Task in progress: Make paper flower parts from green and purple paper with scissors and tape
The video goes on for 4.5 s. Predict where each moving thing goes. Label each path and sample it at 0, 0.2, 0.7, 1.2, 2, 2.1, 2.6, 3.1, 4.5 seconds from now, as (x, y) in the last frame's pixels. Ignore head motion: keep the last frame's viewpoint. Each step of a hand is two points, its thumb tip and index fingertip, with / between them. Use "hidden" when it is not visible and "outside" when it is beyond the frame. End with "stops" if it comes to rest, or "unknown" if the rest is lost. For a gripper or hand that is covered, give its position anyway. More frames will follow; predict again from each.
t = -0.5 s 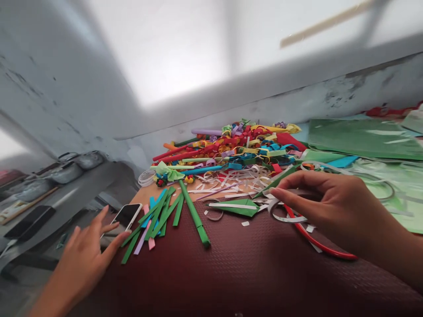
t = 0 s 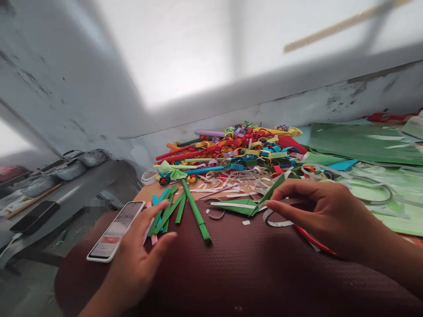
thin white tape roll: (282, 214) (280, 213) (286, 205) (287, 206) (286, 206) (286, 207) (289, 209) (290, 214) hidden
left hand: (169, 229)/(164, 204) (244, 194)/(248, 192) (267, 200)/(275, 203) (262, 196)/(263, 211) (266, 196)/(275, 212) (267, 196)/(277, 209) (266, 196)/(268, 213) (269, 196)/(271, 214) (279, 201)/(283, 206)
right hand: (264, 201)/(271, 209) (266, 204)/(270, 208) (266, 195)/(269, 199) (266, 197)/(273, 201) (263, 197)/(272, 200) (263, 196)/(271, 200) (266, 194)/(269, 198) (265, 197)/(265, 199) (275, 192)/(277, 191)

